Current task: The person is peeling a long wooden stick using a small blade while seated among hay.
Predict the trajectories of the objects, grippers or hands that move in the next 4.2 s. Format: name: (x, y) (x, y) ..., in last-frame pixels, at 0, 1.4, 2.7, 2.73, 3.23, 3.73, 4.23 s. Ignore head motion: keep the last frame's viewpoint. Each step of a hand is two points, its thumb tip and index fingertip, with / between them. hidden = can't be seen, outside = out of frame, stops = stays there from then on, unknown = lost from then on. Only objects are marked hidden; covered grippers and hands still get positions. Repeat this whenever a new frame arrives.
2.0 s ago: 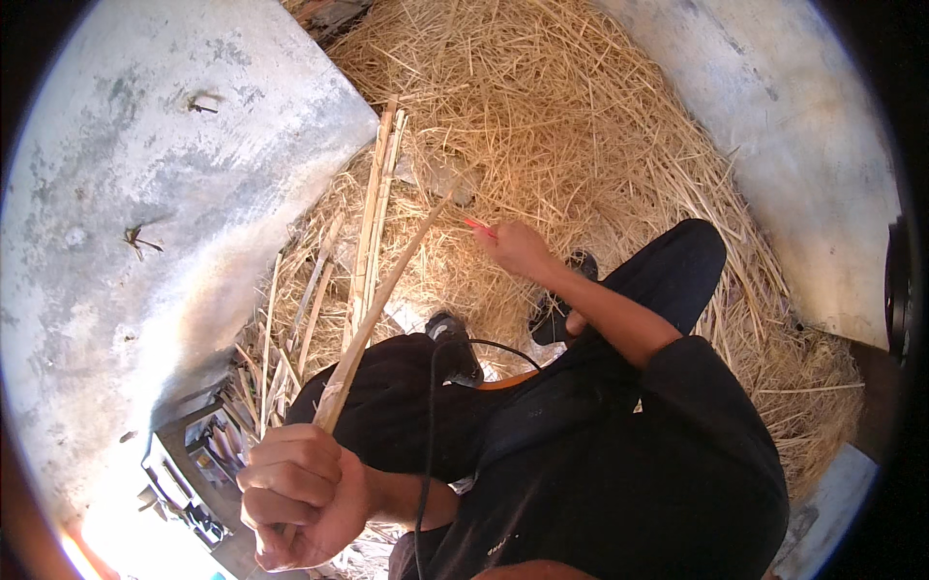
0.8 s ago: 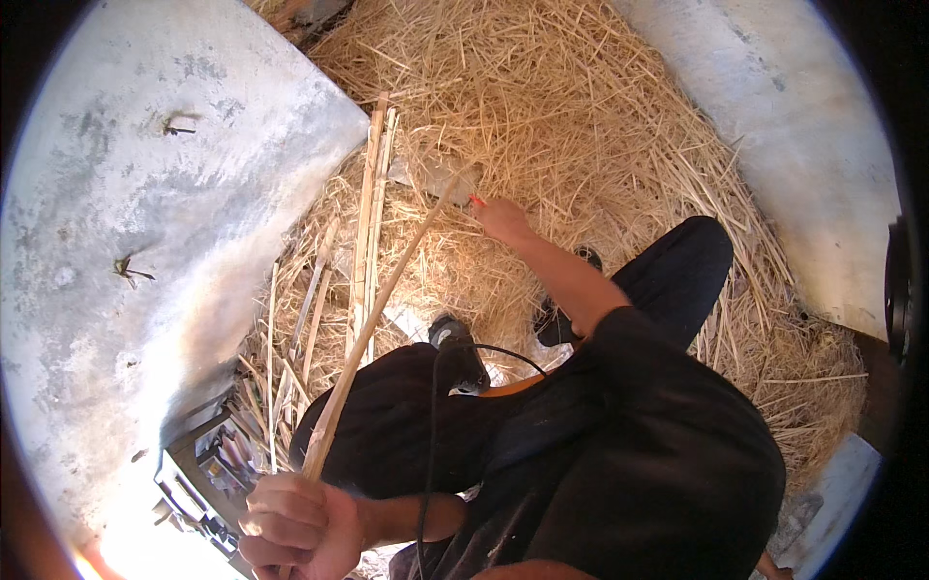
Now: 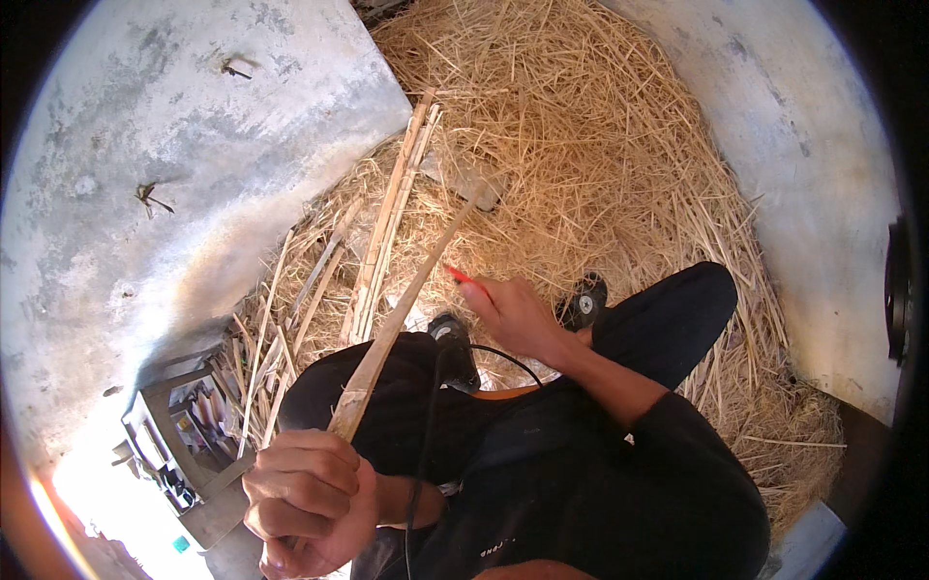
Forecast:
long wooden stick: (396, 318) (391, 362) (376, 349) (377, 348) (390, 354) (390, 357) (387, 339)
small red-handled knife: (456, 274) (500, 260) (452, 270) (453, 273) (466, 257) (494, 228) (500, 208)
left hand: (268, 559)/(316, 531) (288, 559)/(343, 526) (257, 534)/(313, 519) (258, 534)/(314, 518) (262, 537)/(326, 521) (285, 550)/(342, 526) (272, 541)/(329, 521)
right hand: (469, 295)/(479, 306) (501, 283)/(511, 293) (460, 289)/(479, 301) (460, 294)/(477, 305) (467, 284)/(484, 292) (502, 252)/(510, 262) (505, 220)/(504, 217)

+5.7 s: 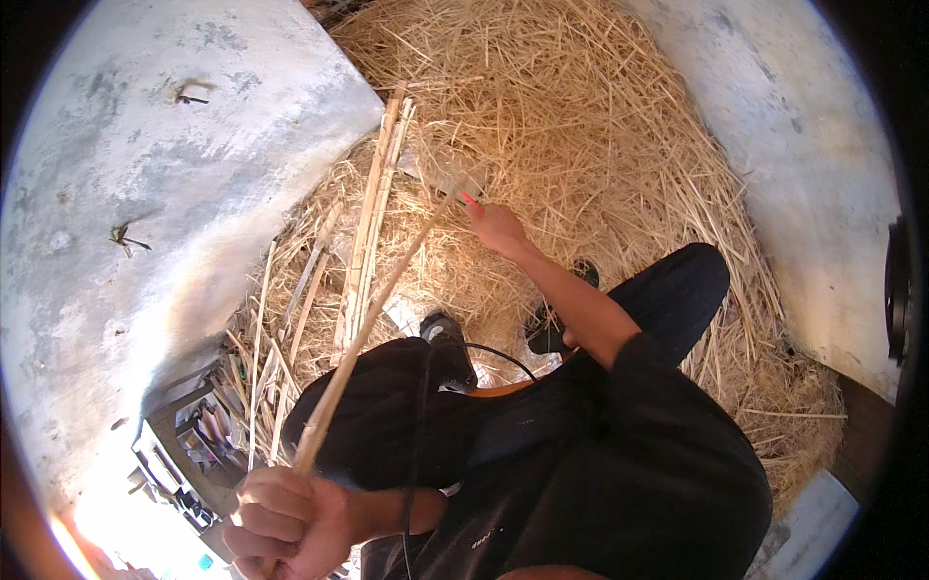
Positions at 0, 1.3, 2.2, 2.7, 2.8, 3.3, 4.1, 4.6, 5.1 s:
long wooden stick: (366, 328) (384, 382) (364, 338) (366, 339) (359, 353) (366, 331) (367, 358) (376, 398) (371, 389)
small red-handled knife: (467, 200) (503, 220) (466, 200) (493, 199) (470, 208) (474, 190) (432, 286) (470, 260) (456, 288)
left hand: (238, 546)/(271, 540) outside/(360, 571) (254, 563)/(292, 554) (248, 557)/(288, 543) (256, 571)/(292, 555) (255, 554)/(289, 548) (261, 558)/(303, 548) outside/(346, 567) outside/(340, 564)
right hand: (470, 203)/(483, 227) (503, 219)/(517, 230) (469, 210)/(481, 211) (498, 206)/(517, 224) (476, 220)/(494, 234) (480, 194)/(495, 203) (437, 296)/(457, 310) (474, 272)/(481, 275) (457, 315)/(468, 320)

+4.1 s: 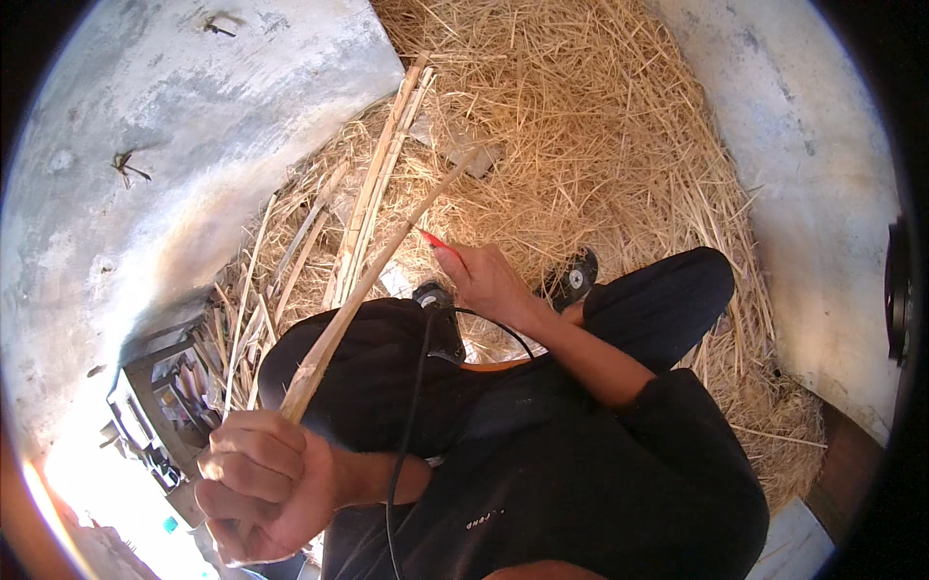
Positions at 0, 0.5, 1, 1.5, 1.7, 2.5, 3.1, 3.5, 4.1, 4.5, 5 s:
long wooden stick: (361, 289) (368, 325) (363, 315) (360, 322) (363, 315) (366, 316) (359, 321) (334, 321) (351, 331) (369, 341) (368, 333)
small red-handled knife: (434, 241) (474, 223) (459, 243) (427, 289) (431, 253) (435, 248) (457, 197) (426, 217) (444, 207) (470, 198) (444, 193)
left hand: (210, 516)/(261, 510) (260, 579)/(310, 538) (250, 564)/(303, 533) (276, 578)/(316, 546) (250, 567)/(305, 534) (249, 574)/(301, 542) (243, 568)/(301, 532) (205, 530)/(259, 516) (240, 554)/(289, 531) (258, 568)/(309, 534) (258, 563)/(307, 535)
right hand: (439, 250)/(457, 270) (477, 233)/(484, 241) (457, 271)/(468, 280) (435, 304)/(443, 310) (440, 271)/(455, 282) (442, 266)/(456, 281) (467, 206)/(457, 206) (444, 226)/(451, 239) (455, 214)/(456, 212) (471, 211)/(476, 217) (463, 207)/(454, 193)

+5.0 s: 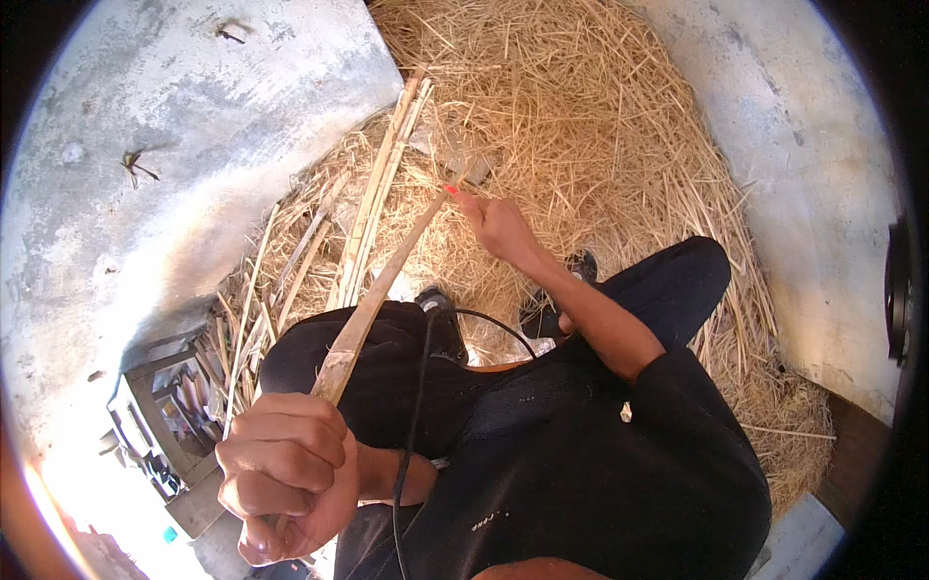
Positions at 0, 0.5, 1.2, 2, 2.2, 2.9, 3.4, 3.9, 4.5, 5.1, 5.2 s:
long wooden stick: (382, 284) (392, 260) (365, 271) (382, 239) (389, 193) (343, 205) (354, 204) (357, 202) (351, 207) (365, 207) (362, 204)
small red-handled knife: (451, 190) (476, 183) (460, 186) (482, 164) (458, 149) (477, 178) (472, 159) (502, 159) (501, 172) (481, 152) (495, 160)
left hand: (247, 522)/(305, 500) (221, 502)/(271, 480) (241, 509)/(288, 491) (169, 489)/(241, 474) (94, 484)/(213, 444) (87, 352)/(148, 384) (89, 372)/(150, 403) (99, 404)/(152, 410) (97, 366)/(149, 395) (89, 361)/(150, 396) (90, 357)/(151, 396)
right hand: (470, 203)/(461, 190) (482, 189)/(493, 208) (470, 193)/(481, 197) (485, 172)/(492, 171) (465, 164)/(472, 167) (489, 180)/(497, 188) (488, 162)/(500, 175) (503, 167)/(518, 175) (508, 173)/(523, 183) (491, 160)/(501, 169) (497, 161)/(508, 172)

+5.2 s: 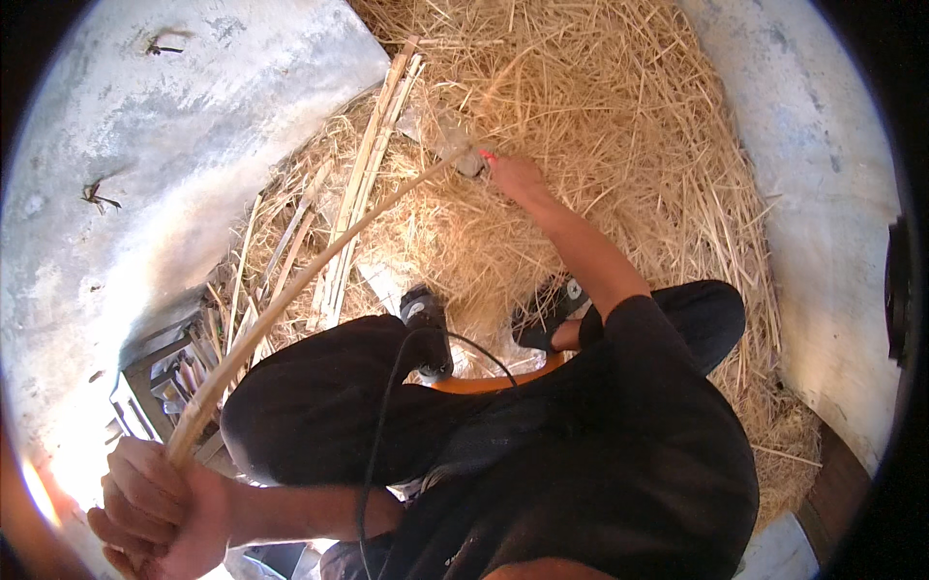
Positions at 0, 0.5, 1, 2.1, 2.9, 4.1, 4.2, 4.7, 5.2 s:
long wooden stick: (293, 286) (272, 296) (302, 360) (318, 352) (287, 427) (270, 456) (267, 454) (265, 457) (252, 470)
small red-handled knife: (486, 155) (498, 172) (422, 309) (425, 342) (411, 323) (402, 334) (403, 318) (443, 248) (439, 238)
left hand: (93, 516)/(142, 529) (116, 529)/(151, 535) outside/(203, 578) (169, 556)/(201, 549) outside outside outside outside outside
right hand: (487, 157)/(501, 169) (505, 176)/(531, 191) (440, 330)/(453, 332) (433, 372)/(442, 358) (436, 364)/(431, 327) (431, 334)/(441, 325) (433, 323)/(446, 319) (459, 277)/(466, 274) (457, 277)/(469, 274)

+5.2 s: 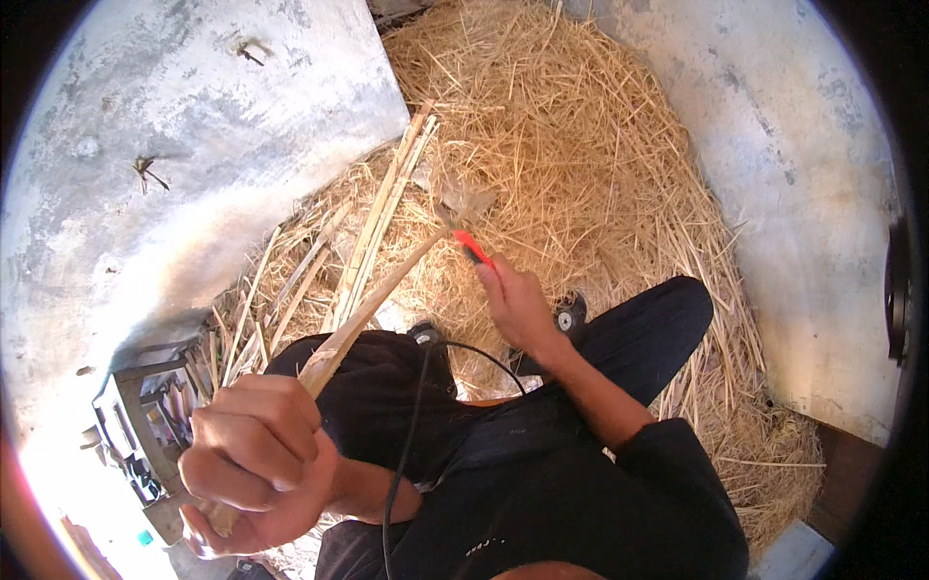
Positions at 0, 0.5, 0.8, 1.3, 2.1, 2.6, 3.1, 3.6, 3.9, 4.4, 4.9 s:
long wooden stick: (372, 303) (389, 300) (378, 310) (373, 311) (377, 300) (399, 300) (396, 305) (394, 313) (399, 308) (411, 304) (412, 305)
small red-handled knife: (469, 245) (443, 282) (463, 248) (467, 268) (465, 266) (452, 280) (454, 262) (448, 259) (459, 258) (456, 253) (435, 270)
left hand: (180, 528)/(267, 499) (196, 527)/(265, 495) (210, 534)/(254, 524) (195, 489)/(242, 499) (195, 480)/(220, 463) (210, 489)/(235, 479) (143, 474)/(213, 479) (153, 489)/(228, 486) (157, 502)/(239, 488) (194, 508)/(264, 495) (180, 523)/(266, 496)
right hand: (482, 274)/(489, 277) (463, 295)/(470, 294) (477, 275)/(486, 278) (477, 284)/(487, 281) (477, 284)/(482, 284) (476, 284)/(478, 289) (457, 276)/(469, 280) (464, 281)/(467, 287) (468, 276)/(478, 285) (466, 258)/(460, 284) (453, 274)/(455, 278)

